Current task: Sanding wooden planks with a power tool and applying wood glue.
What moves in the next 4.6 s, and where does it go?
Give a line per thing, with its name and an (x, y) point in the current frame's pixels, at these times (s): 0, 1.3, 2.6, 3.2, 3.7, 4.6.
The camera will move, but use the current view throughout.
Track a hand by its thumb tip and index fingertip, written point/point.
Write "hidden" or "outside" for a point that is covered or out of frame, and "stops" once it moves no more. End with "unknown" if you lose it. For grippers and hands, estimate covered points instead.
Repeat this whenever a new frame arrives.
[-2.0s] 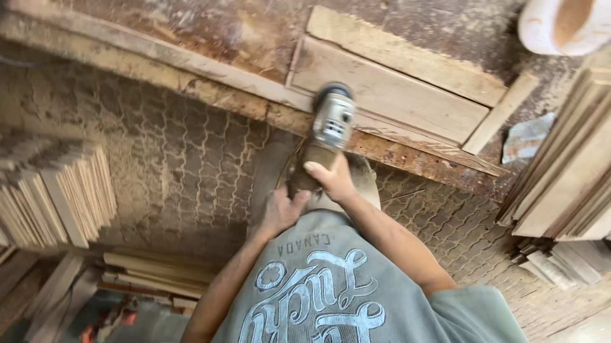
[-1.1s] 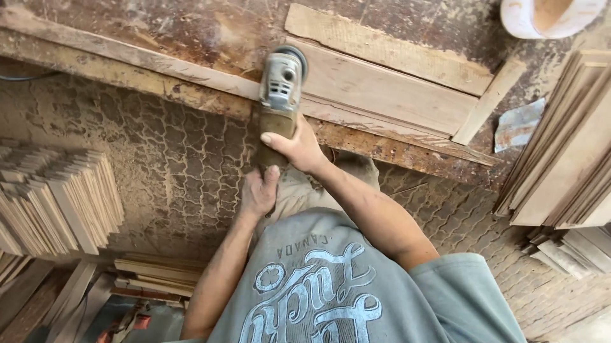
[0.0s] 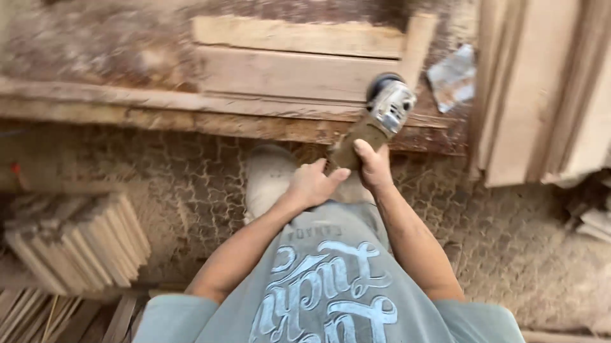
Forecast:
angle grinder with sanding disc: (374, 126) (210, 134) (535, 199) outside outside outside
left hand: (340, 171)/(321, 169) (218, 182)/(236, 184) (422, 242)/(430, 218) (256, 220)/(238, 219) (297, 292)/(295, 289) (218, 55)/(181, 58)
right hand: (351, 144)/(345, 133) (195, 159)/(207, 137) (495, 266)/(487, 202) (597, 161)/outside outside (469, 155)/(484, 139)

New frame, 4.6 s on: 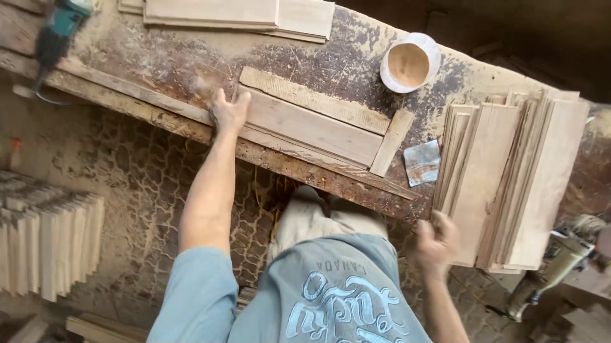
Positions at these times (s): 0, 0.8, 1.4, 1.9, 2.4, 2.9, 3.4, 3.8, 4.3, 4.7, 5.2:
long pale wooden plank: (307, 129) (246, 108) (217, 13) outside (255, 2) stops
beveled wooden plank with a dark knot: (483, 183) (483, 183) (483, 183) (483, 183) (476, 170) (476, 181) (331, 169) (285, 122) (278, 124) stops
left hand: (248, 94)/(219, 89) (180, 81)/(162, 90) (160, 21)/outside (170, 23)/outside (263, 144)/(253, 128) (326, 175)/(325, 151) (282, 184)/(274, 174) (239, 170)/(233, 160) (255, 134)/(247, 126) (309, 190)/(305, 177) (319, 183)/(310, 172)
right hand: (422, 222)/(435, 212) (277, 131)/(267, 84) (248, 25)/outside (216, 46)/(222, 0) (435, 214)/(481, 223) (437, 235)/(485, 239) (354, 218)/(373, 193) (310, 156)/(317, 132) (326, 178)/(333, 187) (400, 112)/(403, 113) (507, 214)/(509, 212)

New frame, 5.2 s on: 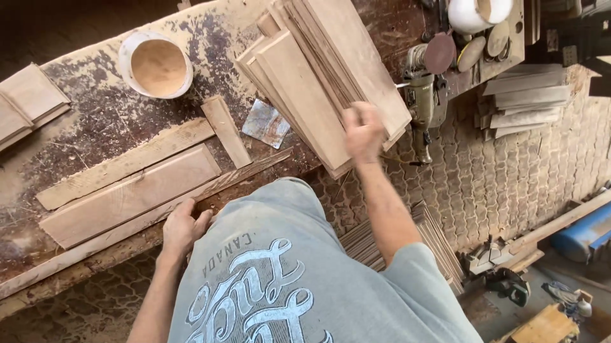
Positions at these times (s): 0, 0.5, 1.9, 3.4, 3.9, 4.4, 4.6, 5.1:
small white glue bottle: hidden (404, 72) (152, 228) (131, 218) (145, 206) (147, 197) (150, 197) (148, 203)
left hand: (211, 212)/(197, 209) (212, 200)/(198, 192) (160, 220)/(154, 224) (136, 215)/(128, 218) (149, 207)/(147, 214) (151, 198)/(149, 199) (153, 200)/(152, 200) (151, 204)/(150, 206)
right hand: (352, 109)/(353, 105) (418, 78)/(415, 74) (142, 116)/(145, 120) (184, 204)/(152, 183) (186, 199)/(160, 176) (235, 181)/(218, 157) stops

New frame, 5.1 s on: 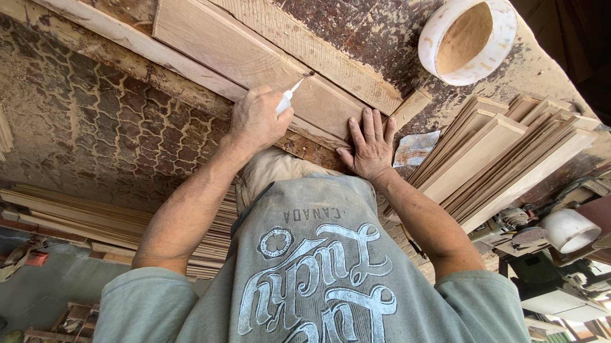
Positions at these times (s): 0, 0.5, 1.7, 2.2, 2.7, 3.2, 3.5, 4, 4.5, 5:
small white glue bottle: (284, 102) (293, 98) (226, 114) (244, 102) (221, 108) (151, 89) (148, 107) (130, 95) (138, 71) (159, 65)
left hand: (288, 109)/(280, 104) (295, 104)/(289, 100) (242, 118)/(234, 105) (251, 115)/(250, 99) (230, 116)/(227, 115) (164, 90)/(160, 89) (160, 107)/(155, 104) (142, 100)/(138, 95) (148, 77)/(141, 72) (163, 71)/(157, 71)
right hand: (339, 151)/(353, 119) (339, 150)/(353, 119) (240, 113)/(238, 71) (353, 172)/(378, 164) (283, 151)/(293, 131) (478, 34)/(479, 34) (498, 22)/(501, 15) (199, 43)/(189, 24) (192, 92)/(212, 37) (219, 98)/(246, 49)

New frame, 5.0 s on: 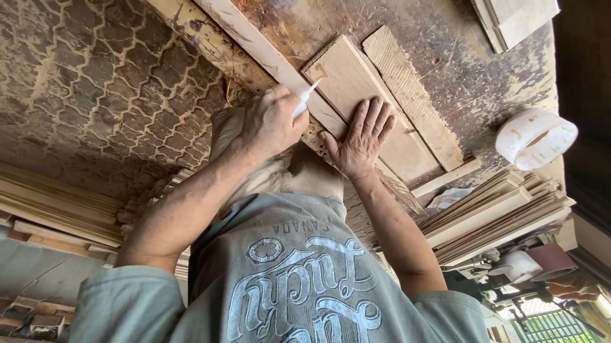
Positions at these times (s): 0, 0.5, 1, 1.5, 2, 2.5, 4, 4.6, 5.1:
small white glue bottle: (301, 103) (286, 92) (300, 109) (297, 97) (291, 179) (258, 158) hidden (357, 50) (359, 53)
pale blue sandpaper piece: (449, 198) (449, 198) (449, 198) (449, 198) (449, 198) (449, 198) (449, 198) (466, 187) (426, 164)
left hand: (304, 110)/(295, 106) (290, 99)/(280, 100) (306, 112)/(294, 114) (307, 104)/(294, 109) (304, 179)/(295, 177) (273, 161)/(262, 157) (360, 49)/(346, 41) (364, 45)/(347, 43) (367, 59)/(366, 47)
right hand: (322, 134)/(368, 101) (322, 133)/(368, 101) (339, 141)/(376, 112) (535, 162)/(549, 154) (524, 119)/(531, 113) (474, 131)/(463, 137) (441, 189)/(469, 193) (449, 189)/(470, 184) (421, 171)/(423, 162)

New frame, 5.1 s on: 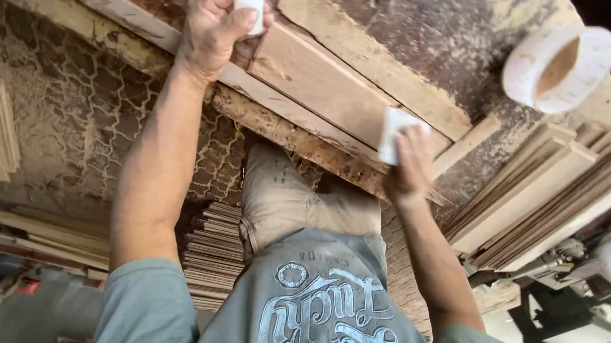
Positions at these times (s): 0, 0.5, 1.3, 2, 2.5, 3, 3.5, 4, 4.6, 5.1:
small white glue bottle: (249, 14) outside outside (238, 93) (240, 97) (236, 101) (255, 112) (318, 121) (382, 118) (368, 125)
pale blue sandpaper piece: (403, 136) (318, 101) (277, 78) (384, 110) (384, 110) (382, 108) (381, 104) (382, 119) (455, 183) (454, 182)
left hand: (255, 17)/(260, 8) (253, 6)/(248, 21) outside/(266, 5) (247, 101)/(232, 102) (247, 104)/(234, 105) (246, 106)/(233, 108) (266, 116)/(258, 119) (323, 127)/(316, 125) (380, 130)/(376, 126) (369, 134)/(362, 130)
right hand: (402, 147)/(398, 134) (297, 113)/(282, 89) (264, 84)/(241, 69) (363, 123)/(357, 106) (363, 124)/(357, 107) (362, 124)/(357, 106) (363, 121)/(359, 102) (385, 142)/(381, 116) (455, 193)/(461, 176) (454, 192)/(461, 175)

